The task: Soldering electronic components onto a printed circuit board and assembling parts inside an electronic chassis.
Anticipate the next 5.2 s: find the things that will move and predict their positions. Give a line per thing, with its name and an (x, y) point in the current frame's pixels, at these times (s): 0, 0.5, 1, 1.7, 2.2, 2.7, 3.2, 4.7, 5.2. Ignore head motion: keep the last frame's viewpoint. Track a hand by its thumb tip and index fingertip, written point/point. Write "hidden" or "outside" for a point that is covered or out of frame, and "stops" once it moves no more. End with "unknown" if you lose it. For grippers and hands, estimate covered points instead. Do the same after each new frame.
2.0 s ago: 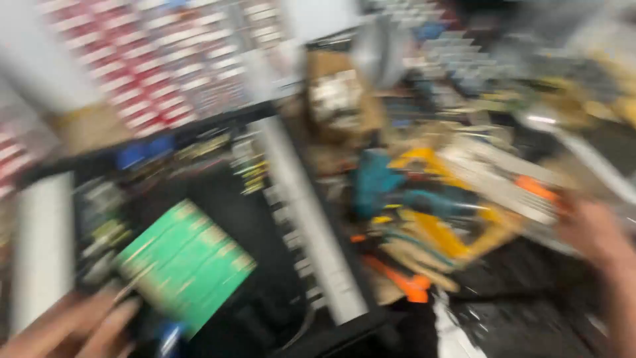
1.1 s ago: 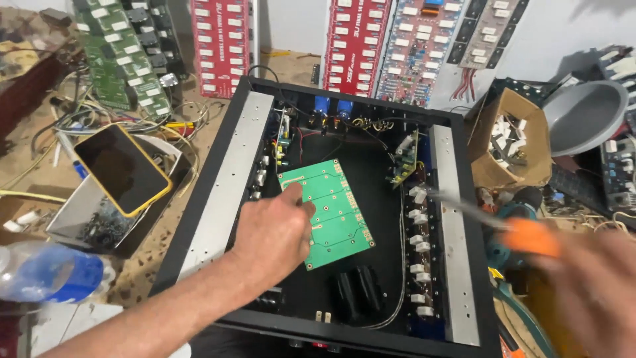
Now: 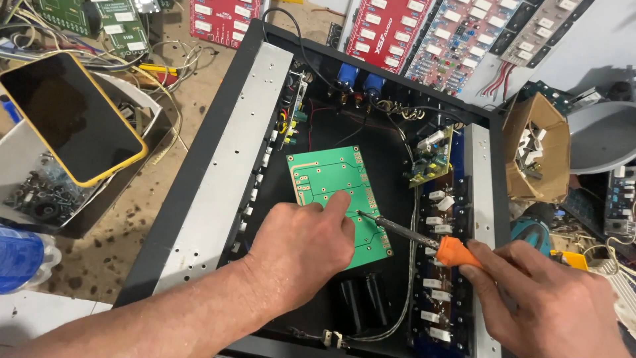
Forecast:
left hand: (295, 246)/(322, 245) (293, 248)/(321, 242) (293, 248)/(321, 241) (288, 245)/(320, 240) (298, 244)/(326, 239) (299, 245)/(327, 237) (303, 243)/(329, 235) (330, 223)/(335, 223) (310, 226)/(331, 223)

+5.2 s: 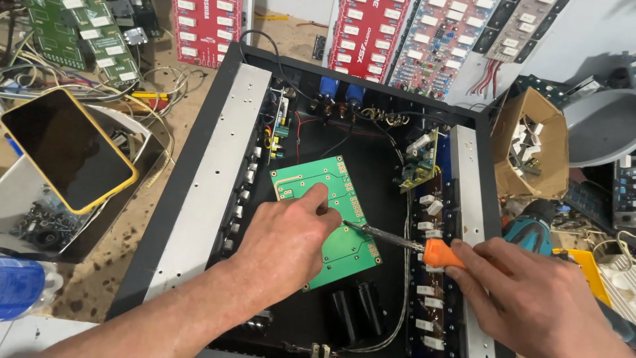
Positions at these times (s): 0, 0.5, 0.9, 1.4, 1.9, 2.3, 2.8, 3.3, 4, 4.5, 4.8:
soldering iron with orange handle: (436, 253) (437, 253) (436, 253) (438, 252) (437, 249) (441, 239) (438, 230) (433, 211) (434, 213) stops
left hand: (295, 240)/(316, 236) (297, 241)/(316, 238) (298, 242)/(316, 238) (299, 240)/(317, 238) (297, 238)/(315, 237) (298, 238)/(320, 233) (298, 235)/(318, 232) (298, 237)/(315, 236) (296, 241)/(315, 238) (298, 240)/(317, 238) (315, 245)/(324, 239)
right hand: (456, 281)/(454, 250) (457, 281)/(451, 249) (456, 282)/(453, 249) (457, 279)/(456, 247) (462, 271)/(456, 246) (465, 256)/(454, 229) (459, 241)/(443, 222) (451, 216)/(433, 213) (450, 220)/(443, 218) (454, 225)/(443, 209) (454, 227)/(445, 210)

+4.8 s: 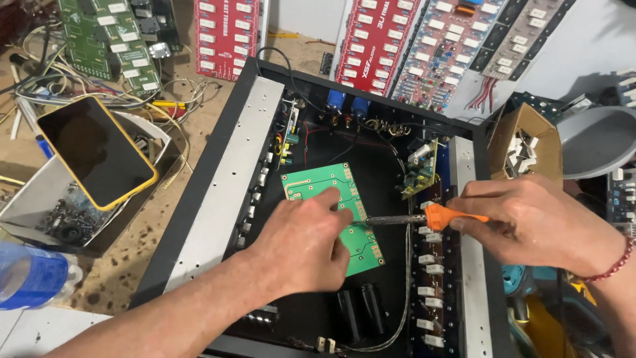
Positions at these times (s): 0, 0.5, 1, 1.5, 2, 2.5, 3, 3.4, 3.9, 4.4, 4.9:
soldering iron with orange handle: (437, 217) (438, 216) (436, 218) (435, 219) (460, 204) (448, 178) (442, 180) (443, 183) (445, 185) (455, 185) (408, 199)
left hand: (325, 242)/(333, 237) (327, 278)/(346, 244) (319, 300)/(340, 250) (319, 299)/(335, 258) (319, 296)/(340, 251) (312, 281)/(344, 242) (312, 281)/(343, 242) (312, 281)/(347, 243) (311, 278)/(349, 242) (312, 271)/(345, 237) (344, 272)/(364, 261)
right hand: (454, 227)/(445, 212) (455, 227)/(447, 215) (455, 225)/(448, 211) (458, 229)/(448, 210) (479, 217)/(473, 194) (462, 195)/(465, 181) (454, 194)/(456, 182) (455, 199)/(457, 186) (458, 201)/(460, 190) (453, 206)/(471, 206) (391, 243)/(392, 248)

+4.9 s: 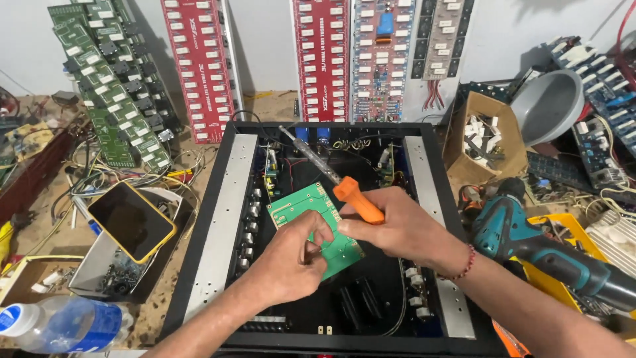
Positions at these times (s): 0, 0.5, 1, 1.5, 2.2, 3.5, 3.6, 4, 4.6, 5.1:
soldering iron with orange handle: (347, 190) (352, 186) (415, 231) (409, 235) (404, 232) stops
left hand: (315, 259)/(328, 246) (309, 238)/(318, 243) (290, 263)/(298, 260) (287, 264)/(301, 256) (289, 262)/(303, 255) (292, 260)/(304, 255) stops
right hand: (342, 226)/(347, 230) (349, 220)/(358, 219) (434, 246)/(425, 218) (427, 250)/(415, 223) (420, 247)/(412, 223) stops

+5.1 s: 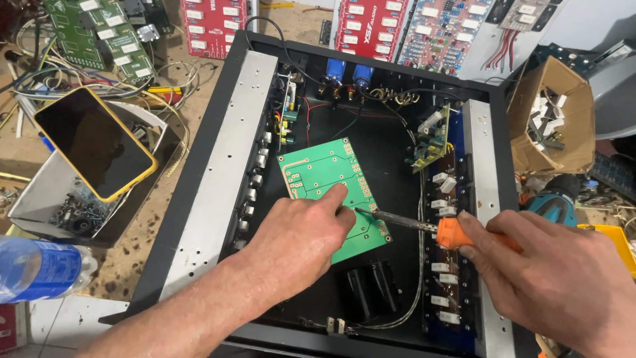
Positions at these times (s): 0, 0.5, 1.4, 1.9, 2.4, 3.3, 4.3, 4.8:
soldering iron with orange handle: (450, 233) (451, 225) (452, 209) (452, 208) (451, 207) (453, 210) (453, 216) (454, 216)
right hand: (471, 257)/(463, 221) (475, 243)/(465, 216) (473, 224)/(460, 194) (475, 222)/(462, 193) (476, 221)/(461, 191) (472, 226)/(463, 197) (473, 231)/(460, 202) (476, 232)/(465, 203)

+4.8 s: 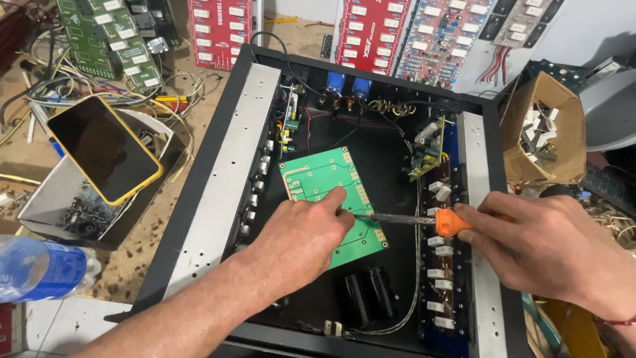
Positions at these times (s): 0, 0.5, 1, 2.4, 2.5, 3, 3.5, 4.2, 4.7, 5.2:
soldering iron with orange handle: (448, 223) (447, 226) (446, 228) (444, 232) (445, 235) (445, 240) (447, 250) (495, 229) (489, 236) (498, 204)
left hand: (311, 238)/(327, 235) (311, 237)/(330, 236) (313, 236)/(330, 233) (314, 272)/(339, 237) (307, 273)/(338, 239) (305, 280)/(335, 250) (305, 276)/(329, 256) (303, 275)/(343, 237) (301, 271)/(344, 236) (318, 257)/(370, 191)
right hand: (470, 238)/(459, 210) (464, 242)/(461, 216) (466, 246)/(462, 219) (469, 258)/(461, 220) (472, 267)/(457, 225) (477, 276)/(458, 230) (487, 299)/(462, 247) (513, 258)/(514, 220) (504, 265)/(511, 227) (506, 232)/(514, 230)

